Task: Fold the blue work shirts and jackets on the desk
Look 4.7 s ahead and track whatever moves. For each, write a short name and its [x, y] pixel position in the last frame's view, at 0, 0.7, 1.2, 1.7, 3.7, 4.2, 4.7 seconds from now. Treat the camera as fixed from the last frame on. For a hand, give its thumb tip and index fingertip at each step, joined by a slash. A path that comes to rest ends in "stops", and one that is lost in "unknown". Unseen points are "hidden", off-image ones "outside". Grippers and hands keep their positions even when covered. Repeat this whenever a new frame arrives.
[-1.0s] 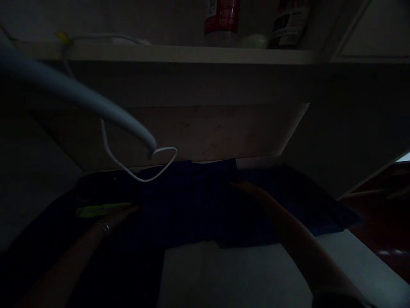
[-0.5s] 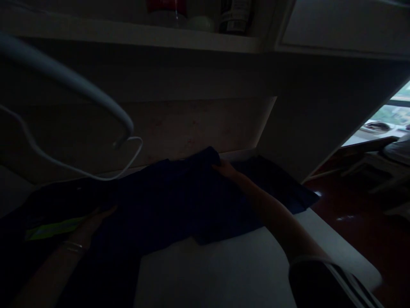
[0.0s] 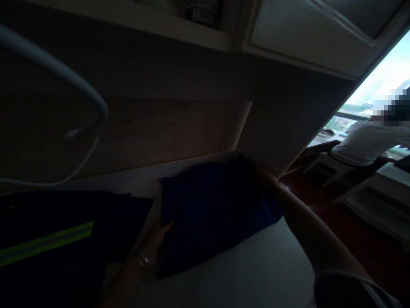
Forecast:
folded dark blue garment: [208, 218] [201, 214] [199, 214] [237, 201] stops
navy work shirt with reflective stripes: [45, 261] [45, 261] [45, 261] [45, 261] outside [150, 292] [148, 281]
left hand: [174, 219]/[174, 213] [168, 182]/[167, 186] [178, 190]/[173, 181] [156, 224]/[157, 211] unknown
right hand: [252, 171]/[252, 162] [226, 162]/[224, 162] [219, 166]/[218, 161] [227, 171]/[227, 164] [185, 147]/[193, 146] [201, 194]/[202, 185] [196, 205]/[196, 195]

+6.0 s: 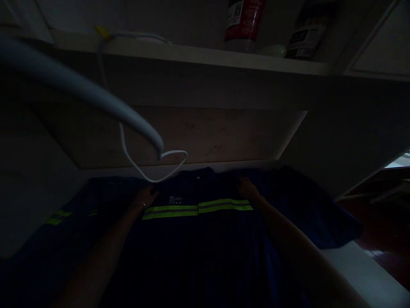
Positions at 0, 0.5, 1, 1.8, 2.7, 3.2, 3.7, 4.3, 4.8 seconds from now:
navy work shirt with reflective stripes: [199, 250] [190, 245] [192, 267] [192, 267] [193, 272] [191, 271] [190, 261] [188, 243] [191, 258]
left hand: [159, 190]/[155, 187] [140, 182]/[139, 178] [133, 232]/[131, 220] outside outside outside outside/[177, 307] [174, 188]/[176, 176] [144, 199]/[146, 196]
right hand: [237, 184]/[237, 179] [232, 169]/[232, 166] [263, 206]/[263, 198] outside outside outside outside [200, 181]/[192, 173] [205, 192]/[201, 192]

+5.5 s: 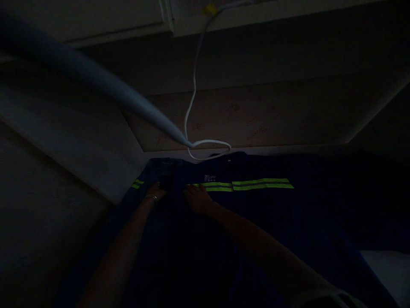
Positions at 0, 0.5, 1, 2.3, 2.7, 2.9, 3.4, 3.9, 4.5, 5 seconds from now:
navy work shirt with reflective stripes: [240, 233] [240, 233] [236, 236] hidden [250, 243] [256, 245] [247, 243] [246, 241] [249, 242] [250, 242]
left hand: [168, 192]/[166, 186] [156, 186]/[154, 181] [163, 180]/[161, 175] [265, 207]/[264, 199] [261, 217]/[262, 213] [261, 233]/[262, 232] outside outside outside outside

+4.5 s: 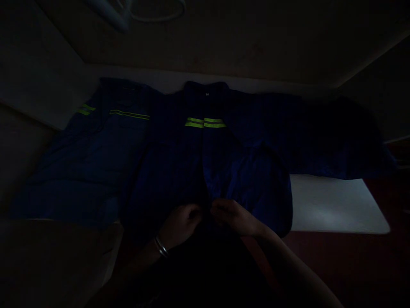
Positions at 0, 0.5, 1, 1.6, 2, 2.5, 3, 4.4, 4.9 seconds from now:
left hand: [203, 212]/[203, 219] [205, 213]/[204, 214] [200, 208]/[198, 211] [197, 229]/[200, 225] [200, 220]/[205, 223] [202, 219]/[201, 224] [200, 217]/[199, 214] [186, 215]/[193, 211] unknown
right hand: [211, 209]/[217, 220] [219, 210]/[210, 202] [213, 214]/[211, 210] [205, 223]/[193, 218] [201, 218]/[197, 220] [215, 217]/[204, 213] [212, 220]/[198, 219] [199, 224]/[200, 227] [199, 219]/[199, 224]

